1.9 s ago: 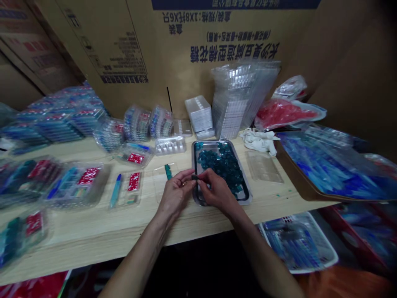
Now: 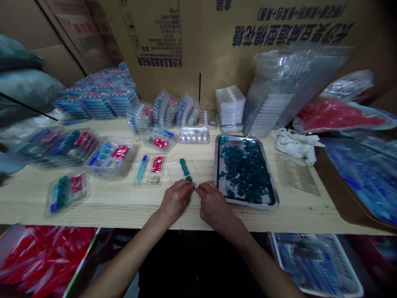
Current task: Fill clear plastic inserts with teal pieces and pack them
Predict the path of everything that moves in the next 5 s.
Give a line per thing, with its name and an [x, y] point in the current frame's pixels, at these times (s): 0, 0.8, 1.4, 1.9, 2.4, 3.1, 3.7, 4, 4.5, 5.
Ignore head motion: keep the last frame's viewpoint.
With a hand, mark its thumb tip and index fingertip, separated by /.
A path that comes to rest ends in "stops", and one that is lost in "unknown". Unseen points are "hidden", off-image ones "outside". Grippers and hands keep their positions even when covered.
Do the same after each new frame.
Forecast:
clear insert with teal pieces: [184, 174] [190, 215] [142, 169] [150, 174] [72, 205] [52, 192] [57, 191] stops
blister pack with pen and red pieces: [150, 170] [150, 170] [150, 170] [152, 174] [70, 205] [56, 191] [61, 191] stops
small stack of pen blister packs: [161, 139] [161, 139] [161, 139] [161, 139] [161, 139] [161, 139] [157, 138] [151, 139] [150, 143] [150, 143]
small stack of clear inserts: [194, 136] [194, 136] [194, 136] [194, 136] [194, 136] [194, 136] [194, 136] [191, 136] [181, 159] [185, 156]
small teal piece: [194, 185] [187, 228] [136, 178] [145, 185] [63, 231] hidden hidden hidden hidden hidden
left hand: [190, 190]/[197, 187] [182, 251]/[195, 232] [133, 182]/[124, 170] [137, 176]/[138, 171] [44, 221]/[26, 212] [58, 186]/[45, 189] [160, 151]/[164, 146] [151, 154]/[153, 143] [174, 169]/[170, 161] [178, 160]/[175, 155]
right hand: [204, 200]/[195, 196] [212, 216]/[192, 197] [150, 175]/[156, 164] [162, 170]/[160, 166] [143, 195]/[146, 178] [169, 187]/[165, 181] [202, 170]/[192, 163] [198, 145]/[194, 130] [187, 166]/[194, 159] [192, 158]/[191, 149]

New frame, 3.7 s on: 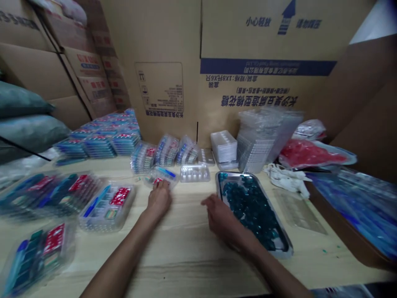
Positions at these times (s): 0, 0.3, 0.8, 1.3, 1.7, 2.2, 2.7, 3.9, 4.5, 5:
small stack of pen blister packs: [161, 177] [156, 179] [154, 183] stops
small stack of clear inserts: [195, 173] [194, 173] [187, 199] [193, 196] [195, 192] [196, 197] [194, 200] [201, 202] [202, 201] [204, 207]
left hand: [165, 191]/[169, 185] [156, 196]/[159, 184] [181, 212]/[176, 202] [187, 203]/[182, 196] [196, 201]/[197, 194] [198, 211]/[197, 201] [197, 208]/[195, 205] [202, 203]/[200, 204] [204, 207]/[202, 205] [165, 210]/[160, 211]
right hand: [211, 212]/[199, 205] [202, 183]/[197, 168] [195, 208]/[201, 199] [201, 201]/[199, 190] [197, 208]/[198, 200] [195, 213]/[195, 201] [193, 215]/[197, 198] [206, 212]/[203, 197] [205, 212]/[203, 197] [208, 209]/[207, 191]

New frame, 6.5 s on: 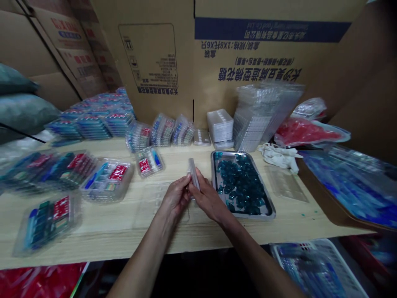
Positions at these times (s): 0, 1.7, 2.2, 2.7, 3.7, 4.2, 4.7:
small stack of clear inserts: [194, 175] [199, 177] [182, 156] stops
clear plastic insert: [175, 203] [175, 203] [175, 203] [168, 203] [155, 194] stops
clear plastic insert: hidden hidden [133, 165] [201, 166] [200, 184] [200, 192] [200, 192]
small teal piece: hidden hidden hidden hidden [219, 182] [185, 177] [192, 175]
left hand: [194, 175]/[195, 176] [186, 167]/[182, 172] [122, 177]/[126, 184] [181, 218]/[181, 201] [217, 180]/[216, 176] [186, 174]/[187, 173] [202, 178]/[207, 178]
right hand: [190, 184]/[194, 167] [209, 173]/[208, 164] [188, 160]/[187, 154] [208, 168]/[209, 166] [220, 186]/[214, 180] [243, 186]/[241, 176] [242, 185]/[238, 184]

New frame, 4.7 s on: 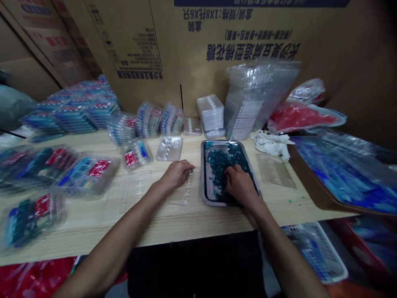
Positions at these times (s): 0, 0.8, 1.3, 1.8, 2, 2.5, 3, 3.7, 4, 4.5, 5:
small teal piece: [177, 168] [188, 166] [191, 167] [192, 180] [184, 175] [189, 168] [189, 170] hidden hidden hidden hidden
small teal piece: hidden hidden hidden hidden hidden hidden hidden [203, 168] [195, 164] [191, 171] [186, 171]
left hand: [189, 170]/[195, 170] [192, 165]/[190, 163] [191, 166]/[189, 160] [194, 179]/[193, 178] [183, 174]/[183, 172] [187, 167]/[193, 168] [188, 170]/[193, 167] [203, 167]/[202, 166] [195, 166]/[193, 160] [191, 178]/[194, 176] [188, 170]/[189, 168]
right hand: [230, 176]/[226, 175] [256, 180]/[248, 177] [194, 170]/[191, 166] [195, 181]/[193, 180] [205, 180]/[202, 175] [235, 176]/[232, 171] [230, 168]/[223, 160] [206, 171]/[204, 166] [206, 167]/[204, 167] [227, 171]/[227, 162] [239, 162]/[234, 157]

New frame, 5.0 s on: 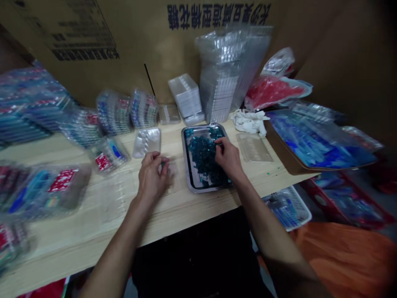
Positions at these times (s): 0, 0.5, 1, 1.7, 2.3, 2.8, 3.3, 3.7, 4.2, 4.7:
small teal piece: hidden [197, 147] [186, 152] [171, 167] [163, 170] [166, 170] stops
left hand: [168, 164]/[169, 162] [198, 145]/[199, 141] [185, 150]/[184, 146] [171, 167]/[171, 162] [159, 171]/[162, 168] [164, 172]/[167, 171] [160, 170]/[162, 165] [166, 174]/[170, 174] [193, 167]/[197, 164] [202, 159]/[204, 159]
right hand: [219, 146]/[214, 142] [242, 132]/[248, 112] [214, 151]/[210, 131] [175, 167]/[172, 167] [183, 159]/[171, 149] [212, 161]/[212, 155] [209, 148]/[207, 145] [219, 148]/[214, 148] [218, 168]/[217, 161] [240, 129]/[232, 123]

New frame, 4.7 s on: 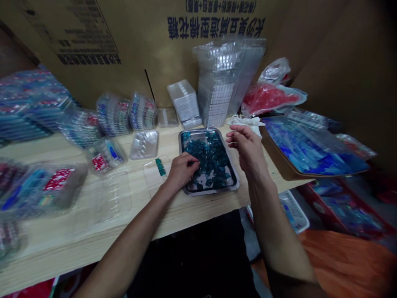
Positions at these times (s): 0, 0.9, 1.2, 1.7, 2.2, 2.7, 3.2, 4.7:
small teal piece: hidden [185, 161] [185, 163] [189, 171] [146, 176] [163, 180] hidden [149, 182]
small teal piece: hidden hidden hidden hidden hidden hidden [178, 165] [147, 188]
left hand: [197, 163]/[199, 164] [185, 164]/[184, 162] [182, 166]/[184, 169] [189, 176]/[188, 176] [147, 174]/[148, 171] [160, 185]/[166, 183] [179, 164]/[179, 160] [145, 184]/[147, 179]
right hand: [234, 135]/[226, 129] [189, 164]/[185, 167] [188, 166]/[186, 165] [194, 171]/[190, 171] [204, 165]/[201, 161] [203, 161]/[203, 157] [180, 170]/[178, 165] [175, 179]/[164, 174]

